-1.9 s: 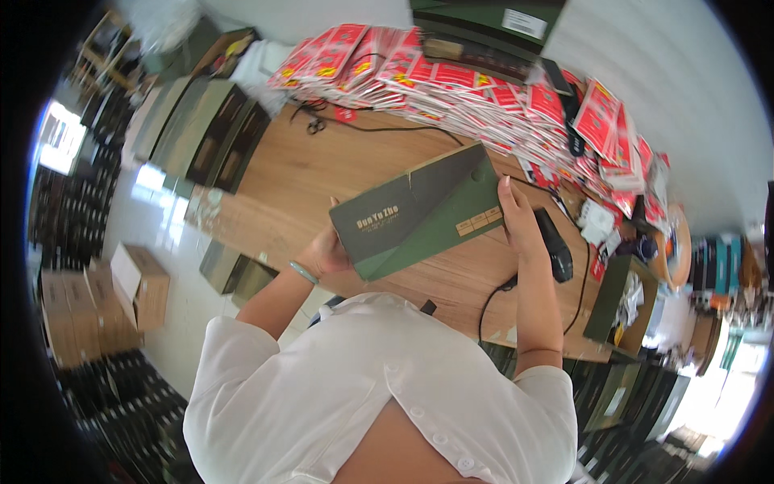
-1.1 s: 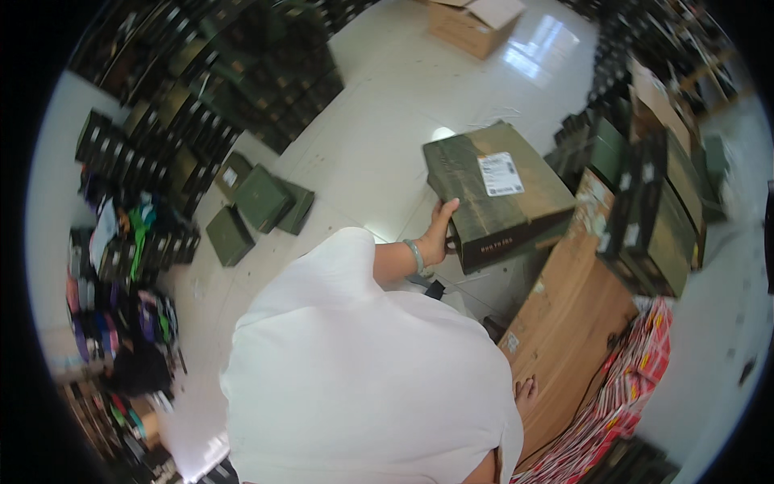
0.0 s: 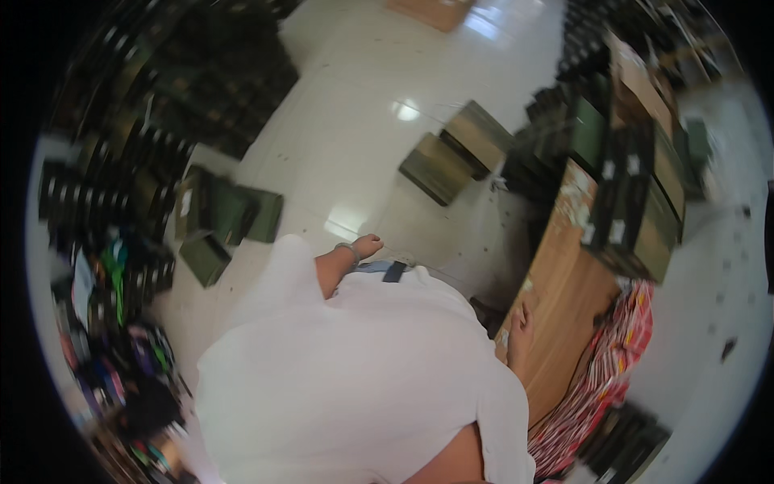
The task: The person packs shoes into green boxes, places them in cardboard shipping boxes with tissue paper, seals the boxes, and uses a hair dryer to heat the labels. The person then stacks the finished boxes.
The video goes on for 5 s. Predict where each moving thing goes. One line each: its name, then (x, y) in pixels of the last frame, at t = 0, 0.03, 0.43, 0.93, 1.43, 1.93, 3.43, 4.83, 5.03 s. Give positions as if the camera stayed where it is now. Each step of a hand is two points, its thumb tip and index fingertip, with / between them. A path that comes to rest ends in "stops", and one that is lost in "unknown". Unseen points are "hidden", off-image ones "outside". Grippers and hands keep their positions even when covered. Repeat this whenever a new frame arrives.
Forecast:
green shoe box with plain landscape-print lid: (476, 137) (476, 137) (476, 137) (476, 137) (476, 137) (480, 139) (543, 363) (544, 357) (556, 351)
left hand: (378, 238)/(373, 235) (385, 242)/(381, 237) (354, 213)/(349, 207) (382, 194)/(376, 187) (331, 197)/(327, 204) (348, 278)/(341, 282) (476, 246)/(477, 244) (565, 305)/(549, 307) (576, 288)/(564, 293)
right hand: (515, 312)/(521, 305) (514, 316)/(520, 309) (476, 347)/(480, 344) (459, 298)/(461, 299) (486, 190)/(489, 198) (488, 168)/(488, 179) (481, 361)/(475, 360) (495, 388)/(490, 372) (508, 386)/(501, 369)

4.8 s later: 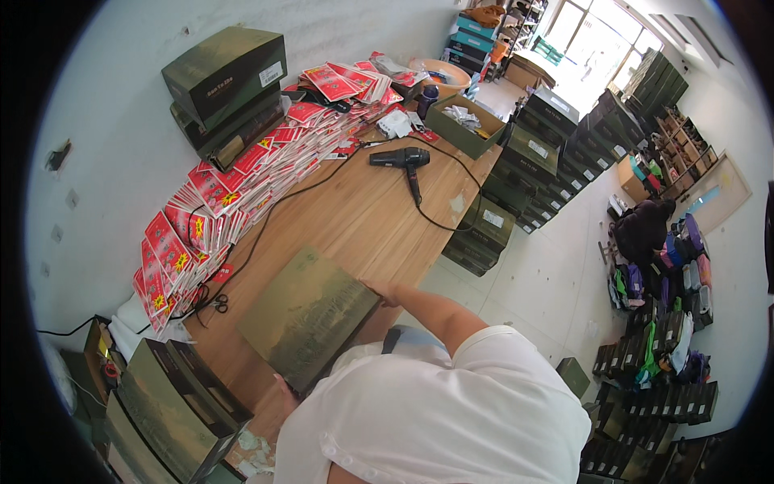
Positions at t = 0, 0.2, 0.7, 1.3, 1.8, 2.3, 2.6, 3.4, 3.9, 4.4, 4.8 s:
green shoe box with plain landscape-print lid: (308, 318) (291, 319) (283, 319) (262, 308) (272, 324) (274, 330) (272, 336) (269, 309) stops
left hand: (277, 372)/(290, 363) (257, 380)/(266, 369) (262, 373)/(268, 367) (278, 390)/(269, 387) (292, 404)/(278, 395) (291, 410)/(279, 406) (285, 417)/(277, 419) (433, 296)/(418, 271) (463, 243)/(455, 233) (472, 225)/(463, 221) (490, 264)/(479, 263)
right hand: (358, 277)/(355, 291) (346, 281)/(346, 296) (331, 264)/(324, 273) (264, 299)/(260, 271) (269, 318)/(265, 292) (294, 311)/(286, 287) (393, 291)/(395, 270) (519, 290)/(522, 292) (535, 252)/(529, 263) (549, 189)/(543, 200) (543, 179)/(533, 186)

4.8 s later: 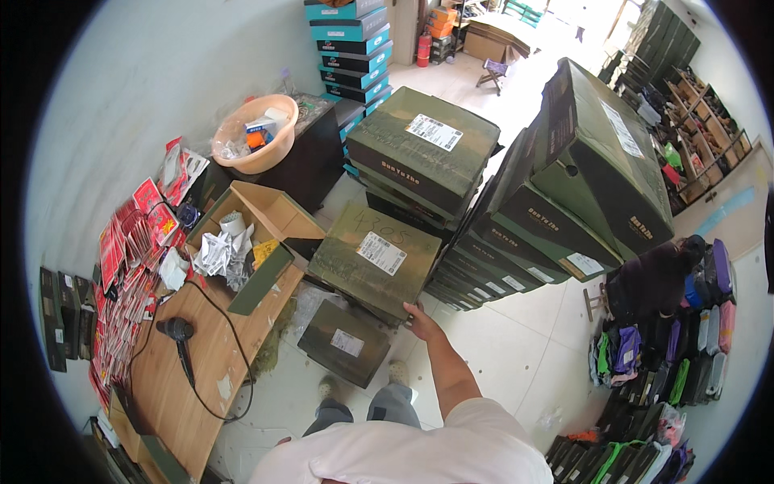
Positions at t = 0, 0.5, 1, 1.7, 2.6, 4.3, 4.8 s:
green shoe box with white shipping label: (375, 259) (371, 286) (238, 386) (191, 423) (147, 397) stops
white tissue paper sheet: hidden hidden hidden hidden (155, 423) (80, 331) (126, 422)
left hand: (293, 440)/(288, 431) (289, 438)/(282, 426) (229, 458)/(227, 447) (199, 470)/(200, 463) (152, 446)/(152, 437) (112, 411)/(109, 400) (146, 481)/(150, 480)
right hand: (408, 302)/(409, 295) (402, 325)/(391, 325) (299, 444)/(304, 421) (194, 414)/(202, 414) (162, 422)/(157, 406) unknown

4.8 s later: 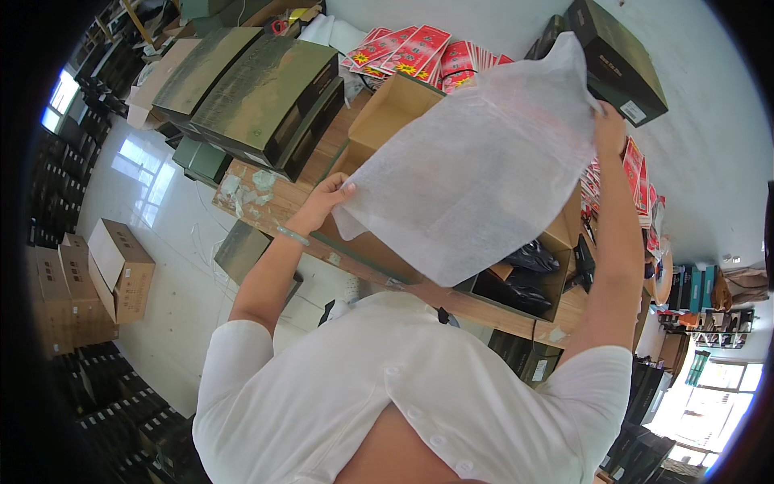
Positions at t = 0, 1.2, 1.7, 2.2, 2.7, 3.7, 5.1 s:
green shoe box with plain landscape-print lid: (385, 127) (391, 187) (396, 182) stops
white tissue paper sheet: (478, 169) (407, 165) (392, 180) (391, 184) (411, 143) stops
black leather shoe: (532, 257) (532, 257) (532, 257) (532, 257) (532, 257) (557, 216) (377, 192)
left hand: (355, 188)/(353, 191) (327, 202)/(321, 202) (335, 206)/(331, 195) (340, 247)/(352, 203) (347, 239)/(342, 230) (363, 245)/(355, 252) (399, 231)/(402, 226)
right hand: (592, 107)/(596, 102) (359, 202)/(359, 169) (367, 210)/(363, 182) (369, 253)/(370, 212) (417, 244)/(434, 210) (543, 242)/(575, 227) (394, 211)/(399, 174)

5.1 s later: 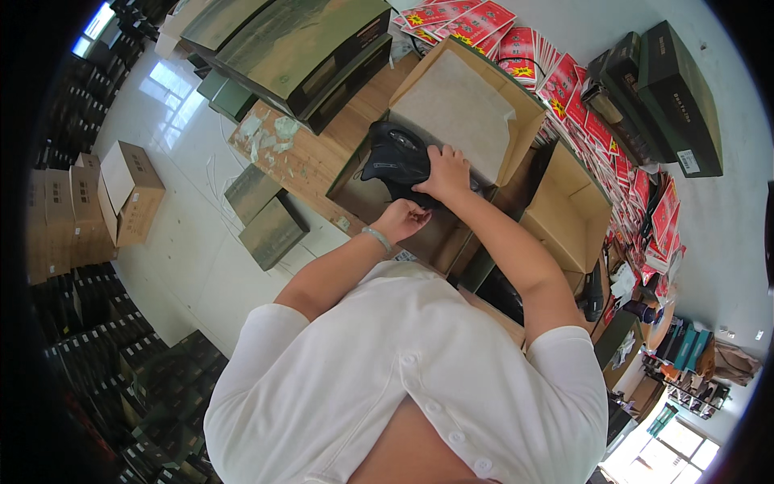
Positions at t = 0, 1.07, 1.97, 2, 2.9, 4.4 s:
black leather shoe: (405, 163) (415, 160) (426, 168) stops
black leather shoe: (498, 294) (498, 294) (510, 288) (513, 288) (390, 194) (380, 211)
left hand: (418, 210)/(424, 205) (400, 197)/(401, 197) (375, 209)/(385, 200) (373, 211)/(383, 202) (356, 224)/(368, 219) (340, 239)/(336, 216)
right hand: (419, 190)/(434, 151) (420, 187)/(453, 156) (509, 313)/(529, 279) (513, 313)/(533, 280) (398, 228)/(422, 192) (489, 133)/(486, 117)

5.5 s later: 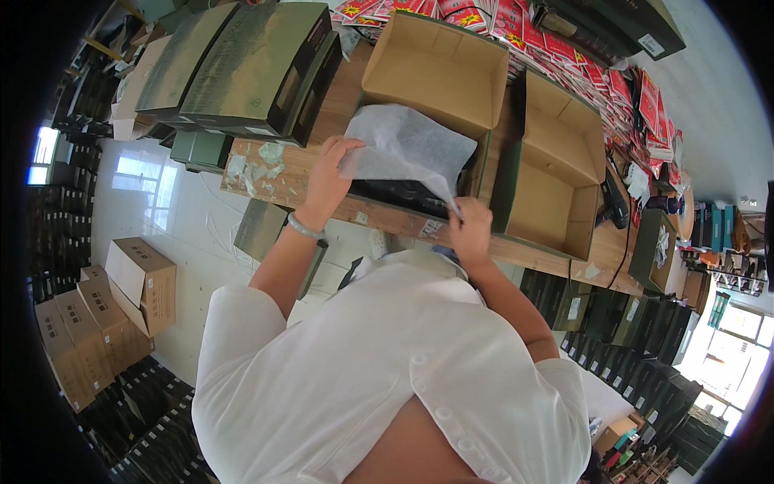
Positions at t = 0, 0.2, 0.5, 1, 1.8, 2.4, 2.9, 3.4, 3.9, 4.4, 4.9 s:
green shoe box with plain landscape-print lid: (423, 127) (423, 127) (423, 127) (423, 127) (423, 127) (417, 123) (415, 130) (412, 155) (388, 137) (341, 98) (325, 109)
green shoe box with white shipping label: (554, 169) (554, 169) (554, 169) (554, 169) (554, 169) (554, 169) (554, 169) (554, 169) (554, 169) (554, 169) (529, 167)
white tissue paper sheet: (409, 148) (408, 161) (411, 168) (413, 158) (412, 158) (407, 162) (407, 162) hidden hidden hidden hidden
left hand: (352, 155)/(359, 146) (329, 178)/(339, 168) (332, 205)/(341, 197) (372, 215)/(368, 193) (382, 221)/(370, 202) (345, 187)/(328, 172) (321, 181)/(328, 176) (351, 169)/(338, 156) (306, 150)/(310, 158) (325, 178)/(349, 169) (409, 203)/(401, 193)
right hand: (451, 214)/(456, 201) (469, 225)/(468, 216) (455, 237)/(453, 230) (409, 218)/(422, 207) (416, 214)/(429, 222) (487, 123)/(495, 125) (490, 141)/(492, 126) (462, 194)/(484, 190) (407, 208)/(433, 167) (324, 198)/(311, 150) (588, 153)/(591, 157)

